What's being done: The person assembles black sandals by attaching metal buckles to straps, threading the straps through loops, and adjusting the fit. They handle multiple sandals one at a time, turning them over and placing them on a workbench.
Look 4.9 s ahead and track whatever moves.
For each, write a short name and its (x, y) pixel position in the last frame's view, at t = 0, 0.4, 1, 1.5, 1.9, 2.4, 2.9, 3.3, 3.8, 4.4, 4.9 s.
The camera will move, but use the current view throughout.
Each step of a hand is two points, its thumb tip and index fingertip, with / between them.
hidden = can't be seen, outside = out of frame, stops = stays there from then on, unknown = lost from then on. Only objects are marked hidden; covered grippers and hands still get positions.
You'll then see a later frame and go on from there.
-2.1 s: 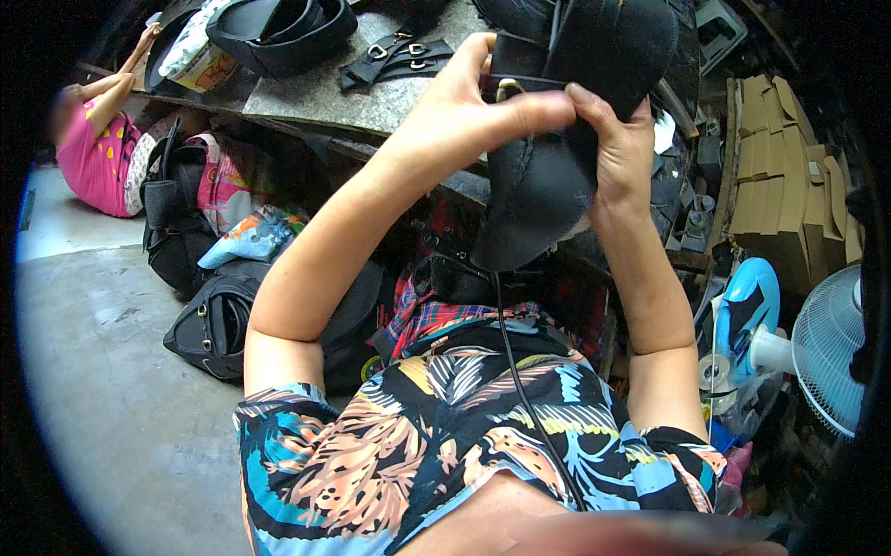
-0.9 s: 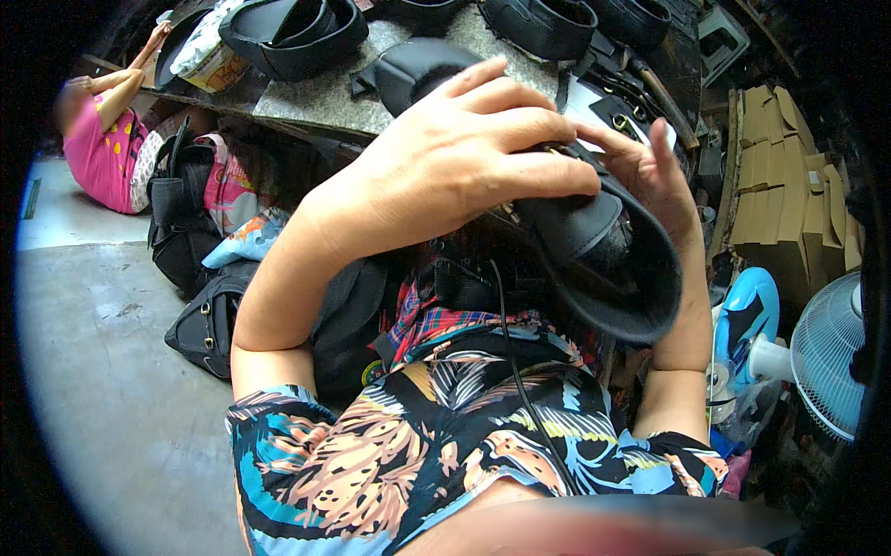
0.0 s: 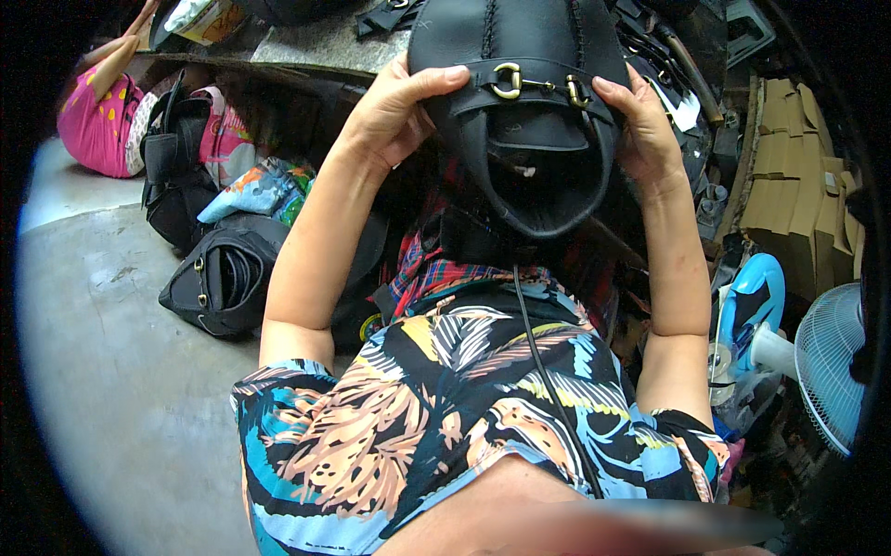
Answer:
black leather shoe upper with gold buckle: (522, 97) (513, 103) (479, 19) (509, 93) (508, 89) (515, 92) (512, 82) (517, 83) (517, 81) (520, 54) (512, 57)
cobbler's hammer: (688, 72) (688, 72) (707, 53) (718, 41) (546, 67) (588, 51) (615, 39) (545, 50) (563, 64) (572, 36) (611, 23)
left hand: (460, 74)/(465, 55) (445, 90)/(451, 64) (414, 120)/(428, 70) (455, 141)/(470, 133) (467, 124)/(477, 121) (466, 116)/(478, 114) (460, 102)/(471, 107) (462, 96)/(473, 103) (457, 101)/(474, 105) (491, 92)/(502, 84) (448, 110)/(452, 103)
right hand: (597, 80)/(585, 56) (595, 109)/(579, 56) (673, 44)/(682, 28) (718, 50)/(716, 42) (574, 89)/(565, 40) (613, 101)/(610, 52) (609, 95)/(607, 49) (583, 72)/(580, 24) (592, 96)/(585, 55) (596, 86)/(596, 45) (614, 80)/(624, 27)

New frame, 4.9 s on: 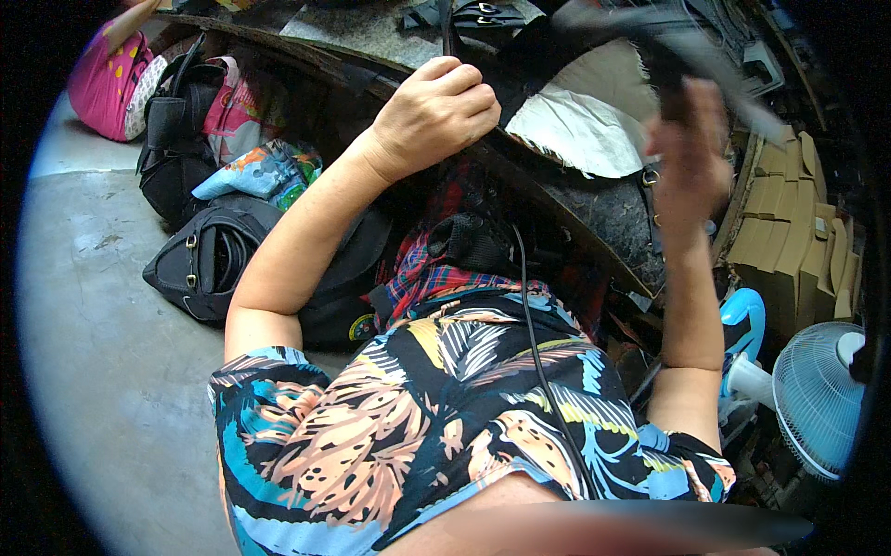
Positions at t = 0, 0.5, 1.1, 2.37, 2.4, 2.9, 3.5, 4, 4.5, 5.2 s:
black leather shoe upper with gold buckle: (550, 76) (564, 55) (554, 74) (573, 59) (574, 61) (571, 95) (567, 99) (564, 92) (599, 97) (532, 47)
cobbler's hammer: (668, 69) (541, 87) (655, 72) (571, 113) (571, 109) (760, 105) (593, 92) (617, 102) (724, 128) (736, 130)
left hand: (479, 117)/(484, 110) (477, 120)/(475, 118) (472, 115)/(484, 104) (489, 113)/(502, 103) (493, 111)/(507, 102) (507, 87)/(522, 95) (505, 83)/(520, 84) (474, 98)/(512, 89) (500, 112)/(523, 98) (463, 62)/(469, 35)
right hand: (649, 117)/(667, 71) (560, 113)/(557, 67) (628, 125)/(644, 79) (585, 145)/(589, 110) (588, 144)/(593, 108) (712, 136)/(733, 95) (605, 120)/(611, 83) (635, 138)/(639, 106) (720, 145)/(731, 126) (616, 195)/(645, 114)

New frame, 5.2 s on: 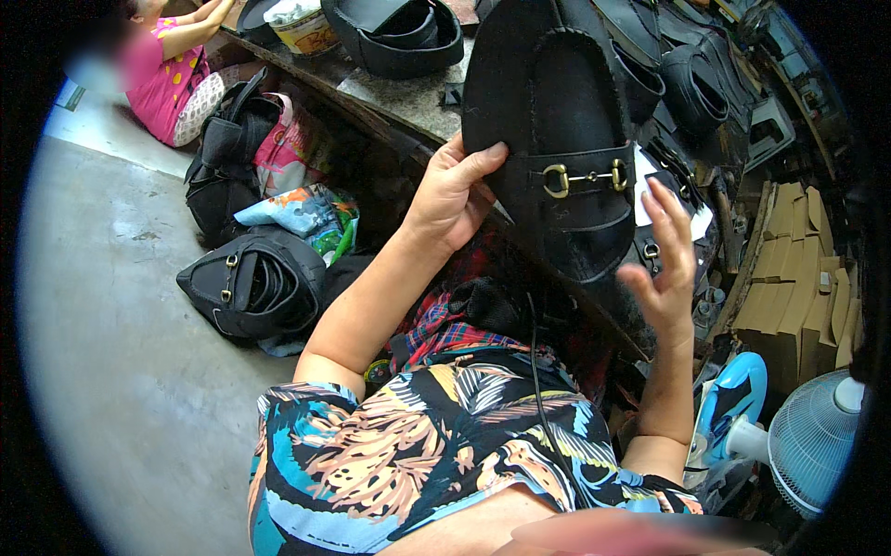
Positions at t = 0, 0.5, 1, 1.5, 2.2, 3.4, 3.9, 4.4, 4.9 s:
black leather shoe upper with gold buckle: (553, 139) (550, 103) (448, 33) (414, 27) (410, 25) (410, 25) (427, 27) (466, 29) (493, 33)
black strap with gold buckle: hidden hidden hidden (498, 85) (559, 117) (554, 125) hidden hidden hidden
left hand: (496, 147)/(503, 121) (485, 84)/(509, 72) (399, 57)/(374, 37) (449, 78)/(403, 39) (533, 130)/(552, 112) (525, 121)/(528, 94) (543, 126)/(542, 102) (548, 136)/(553, 116) (547, 135)/(545, 122)
right hand: (617, 268)/(647, 195) (592, 242)/(614, 213) (517, 101)/(529, 76) (505, 98)/(503, 57) (548, 139)/(561, 99) (564, 104)/(560, 84) (514, 80)/(516, 61) (557, 110)/(558, 91) (582, 123)/(579, 102)

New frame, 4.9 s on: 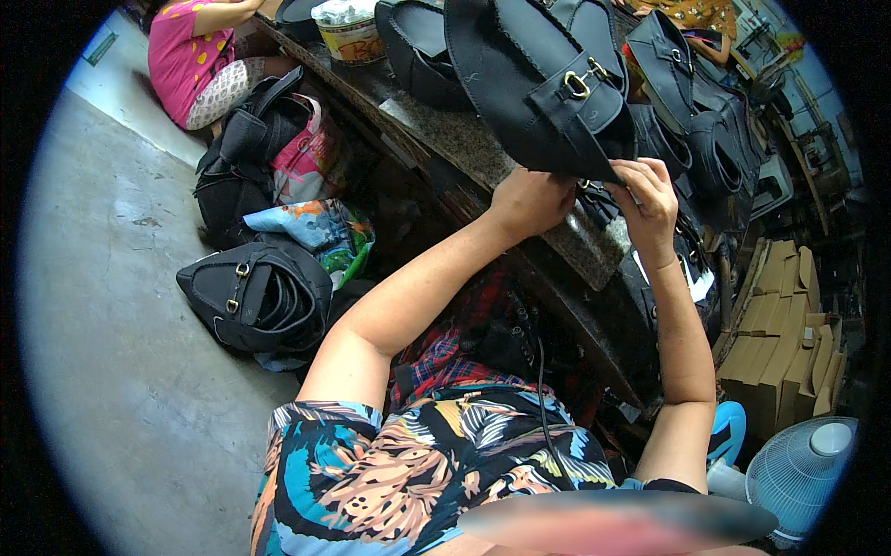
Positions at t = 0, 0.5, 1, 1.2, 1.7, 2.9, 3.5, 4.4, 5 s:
black leather shoe upper with gold buckle: (546, 86) (575, 124) (469, 60) (469, 67) stops
black leather shoe upper: (665, 143) (665, 143) (665, 143) (665, 143) (643, 128) (668, 123) (636, 199) (607, 237) (613, 235)
left hand: (573, 189)/(573, 176) (566, 186)/(566, 167) (554, 175)/(557, 152) (552, 176)/(560, 158) (553, 172)/(561, 156) (551, 172)/(559, 150) (505, 152)/(507, 112) (543, 198)/(548, 185) (557, 204)/(575, 195)
right hand: (610, 184)/(612, 166) (641, 217)/(644, 201) (513, 118)/(516, 94) (543, 118)/(546, 96) (629, 136)/(643, 95) (698, 199)/(706, 184) (650, 329)/(670, 324) (620, 338)/(635, 335) (616, 341)/(630, 337)

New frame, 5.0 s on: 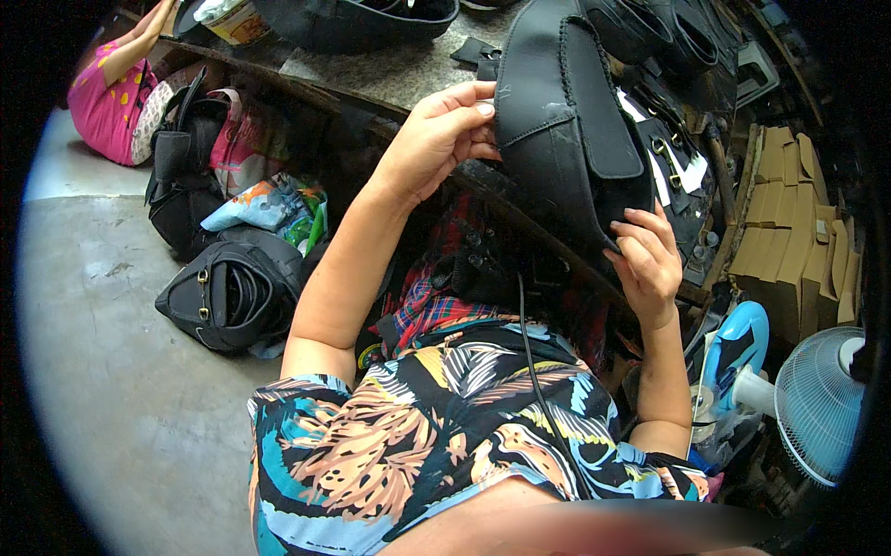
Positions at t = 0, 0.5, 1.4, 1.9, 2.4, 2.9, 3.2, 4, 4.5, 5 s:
black leather shoe upper: (571, 125) (567, 126) (375, 133) (446, 121) (486, 116) (486, 121) (483, 125) (500, 128) (558, 145) (583, 161)
black strap with gold buckle: (477, 56) (477, 56) (477, 56) (554, 68) (600, 46) (595, 63) (578, 65) (646, 83) (627, 117) (623, 160)
left hand: (491, 105)/(513, 90) (489, 110)/(491, 85) (264, 161)/(299, 128) (325, 115)/(353, 79) (415, 100)/(419, 66) (416, 111)/(410, 82) (416, 121)/(405, 93) (439, 110)/(429, 93) (516, 84)/(536, 75) (571, 85)/(585, 85)
right hand: (606, 249)/(621, 242) (605, 251)/(609, 245) (579, 52)/(572, 38) (548, 81)/(552, 54) (611, 60)/(607, 60) (588, 73)/(603, 58) (578, 81)/(591, 72) (651, 74)/(640, 64) (645, 87)/(632, 93) (622, 117)/(634, 133)

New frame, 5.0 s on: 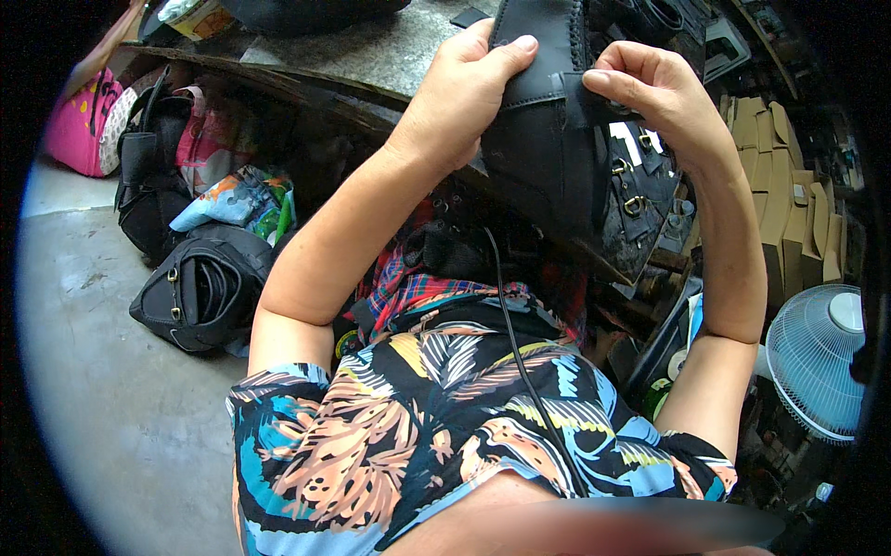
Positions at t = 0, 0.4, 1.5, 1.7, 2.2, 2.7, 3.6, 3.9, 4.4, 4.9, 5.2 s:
black leather shoe upper: (550, 118) (550, 125) (549, 126) (545, 129) (541, 132) (540, 129) (533, 129) (533, 130) (525, 115) (526, 122) (514, 118)
black strap with gold buckle: (590, 100) (591, 109) (585, 116) (581, 119) (574, 118) (569, 114) (550, 108) (551, 110) (546, 100) (541, 120) (514, 104)
left hand: (534, 43)/(548, 44) (542, 47)/(550, 40) (542, 55)/(554, 50) (542, 63)/(550, 52) (539, 75)/(542, 53) (559, 87)/(537, 30) (542, 80)/(536, 35) (548, 81)/(542, 34) (538, 115)/(519, 48) (523, 93)/(513, 53) (505, 107)/(488, 51)
right hand: (588, 73)/(601, 90) (589, 87)/(604, 108) (570, 92)/(594, 112) (569, 96)/(594, 114) (565, 94)/(593, 109) (563, 89)/(584, 104) (564, 129)/(558, 108) (576, 139)/(559, 114) (572, 116)/(566, 98) (533, 98)/(553, 94) (522, 81)/(530, 75)

